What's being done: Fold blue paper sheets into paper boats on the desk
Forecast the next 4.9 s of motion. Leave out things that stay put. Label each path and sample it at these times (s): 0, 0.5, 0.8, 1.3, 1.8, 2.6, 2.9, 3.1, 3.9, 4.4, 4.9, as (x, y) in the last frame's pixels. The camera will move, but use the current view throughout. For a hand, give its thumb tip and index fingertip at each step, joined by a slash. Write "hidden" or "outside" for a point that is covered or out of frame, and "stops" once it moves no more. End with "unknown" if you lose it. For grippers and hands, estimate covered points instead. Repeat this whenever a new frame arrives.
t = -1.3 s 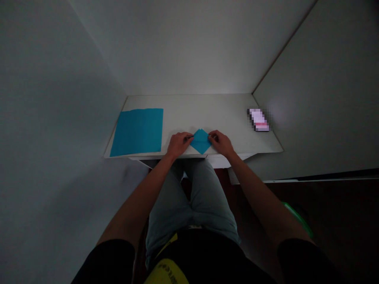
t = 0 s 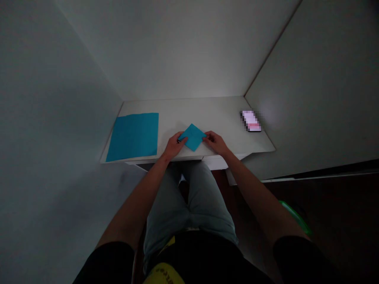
folded blue paper boat: (192, 137) (194, 143) (196, 145) (197, 146) (189, 131) (190, 132) (190, 132) (191, 134) (192, 135) (192, 133) (191, 137)
left hand: (187, 138)/(187, 135) (187, 142)/(189, 141) (191, 154)/(194, 145) (191, 157)/(194, 148) (183, 133)/(183, 134) (184, 134)/(183, 136) (185, 136)/(183, 138) (185, 137)/(185, 139) (192, 144)/(187, 131) (189, 140)/(187, 132) (186, 138)/(187, 132)
right hand: (202, 138)/(203, 137) (201, 141)/(198, 137) (202, 140)/(197, 139) (200, 142)/(198, 134) (196, 137)/(197, 132) (193, 136)/(193, 133) (194, 135)/(194, 133) (194, 137)/(196, 136) (193, 140)/(196, 141) (193, 139)/(193, 138) (193, 140)/(192, 133)

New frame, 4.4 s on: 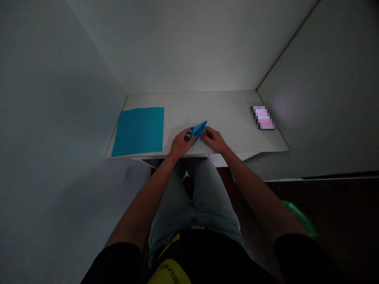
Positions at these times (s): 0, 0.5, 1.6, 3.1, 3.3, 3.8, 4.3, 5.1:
folded blue paper boat: (198, 130) (197, 134) (196, 135) (195, 132) (194, 132) (192, 132) (196, 130) (241, 100)
left hand: (196, 137)/(193, 128) (193, 135)/(193, 128) (192, 132)/(193, 134) (183, 125)/(181, 135) (175, 122)/(180, 130) (171, 121)/(178, 129) (176, 123)/(181, 129) (184, 128)/(186, 132)
right hand: (200, 136)/(200, 135) (200, 137)/(198, 130) (200, 133)/(200, 135) (204, 128)/(206, 137) (210, 124)/(204, 138) (202, 133)/(203, 130) (210, 142)/(206, 140) (227, 112)/(230, 103)

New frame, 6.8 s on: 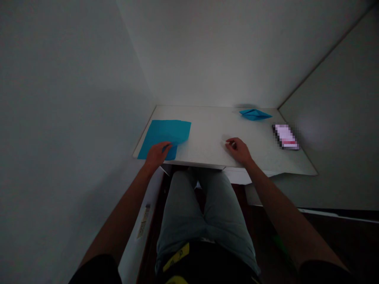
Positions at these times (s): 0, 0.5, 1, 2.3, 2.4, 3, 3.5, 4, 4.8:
blue paper sheet: (168, 136) (204, 151) (214, 158) (220, 142) (220, 141) (219, 143) (220, 149) (215, 144) (218, 150)
left hand: (172, 146)/(174, 144) (225, 163)/(229, 162) (225, 180)/(226, 163) (217, 147)/(218, 138) (217, 148)/(218, 137) (212, 144)/(210, 135) (211, 151)/(215, 146) (214, 153)/(214, 145) (210, 153)/(207, 142)
right hand: (226, 145)/(226, 142) (226, 162)/(223, 146) (235, 167)/(227, 163) (222, 144)/(217, 137) (216, 143)/(214, 135) (228, 145)/(223, 139) (224, 164)/(224, 153) (223, 149)/(221, 145) (222, 156)/(219, 148)

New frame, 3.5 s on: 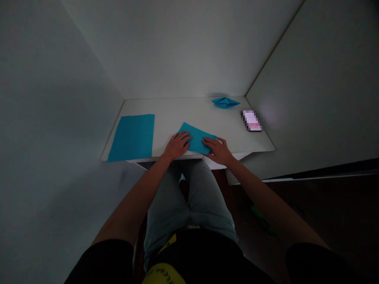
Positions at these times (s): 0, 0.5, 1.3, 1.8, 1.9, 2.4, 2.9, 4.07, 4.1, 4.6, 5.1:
blue paper sheet: (197, 139) (191, 135) (195, 140) (195, 137) (196, 138) (195, 140) (195, 142) (193, 144) (194, 144) (196, 141) (196, 149)
left hand: (189, 143)/(192, 137) (191, 144)/(191, 136) (188, 145)/(184, 134) (192, 145)/(196, 141) (189, 144)/(197, 142) (195, 152)/(194, 143) (187, 153)/(189, 149) (179, 143)/(180, 142) (180, 143)/(181, 141) (197, 154)/(194, 141) (184, 155)/(188, 151)
right hand: (202, 153)/(201, 143) (200, 139)/(197, 135) (199, 146)/(196, 139) (200, 145)/(198, 141) (201, 143)/(198, 140) (196, 146)/(198, 137) (198, 151)/(200, 140) (201, 140)/(200, 140) (201, 140)/(200, 139) (198, 150)/(196, 141) (208, 155)/(204, 150)

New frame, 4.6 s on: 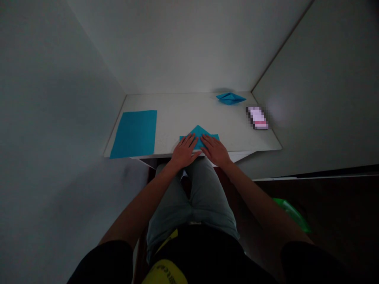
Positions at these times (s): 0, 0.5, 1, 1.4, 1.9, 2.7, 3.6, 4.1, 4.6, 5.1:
blue paper sheet: (199, 138) (199, 147) (196, 139) (197, 142) (198, 149) (199, 147) (200, 146) (200, 146) (200, 145) (200, 148)
left hand: (200, 151)/(197, 138) (186, 152)/(191, 148) (183, 136)/(180, 130) (182, 147)/(186, 142) (182, 150)/(185, 147) (183, 148)/(180, 140) (183, 146)/(179, 142) (182, 142)/(179, 142) (182, 144)/(182, 135) (179, 147)/(185, 145)
right hand: (201, 148)/(199, 138) (211, 153)/(207, 148) (209, 136)/(211, 127) (210, 143)/(204, 139) (215, 151)/(208, 146) (212, 144)/(208, 134) (213, 143)/(209, 133) (212, 143)/(210, 133) (213, 142)/(211, 132) (213, 141)/(211, 139)

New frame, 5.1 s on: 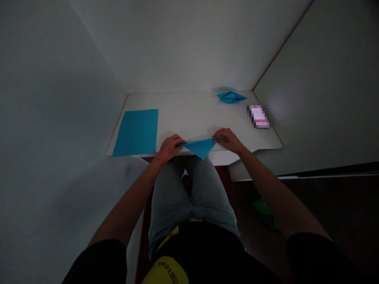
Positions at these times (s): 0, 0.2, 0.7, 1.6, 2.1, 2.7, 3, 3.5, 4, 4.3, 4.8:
blue paper sheet: (201, 147) (200, 148) (198, 147) (200, 134) (201, 133) (201, 133) (203, 132) (203, 128) (199, 136) stops
left hand: (180, 146)/(186, 143) (180, 148)/(186, 145) (184, 147)/(184, 147) (188, 141)/(189, 141) (188, 141)/(190, 135) (188, 139)/(190, 136) (191, 139)/(194, 133) (193, 139)/(194, 132) (191, 138)/(192, 131) (192, 139)/(194, 137) (193, 135)/(192, 129)
right hand: (214, 140)/(212, 137) (216, 144)/(211, 142) (217, 148)/(216, 146) (212, 139)/(211, 136) (211, 140)/(211, 134) (210, 140)/(210, 133) (208, 138)/(211, 129) (202, 133)/(213, 117) (209, 138)/(203, 135) (209, 140)/(207, 137) (209, 136)/(207, 131)

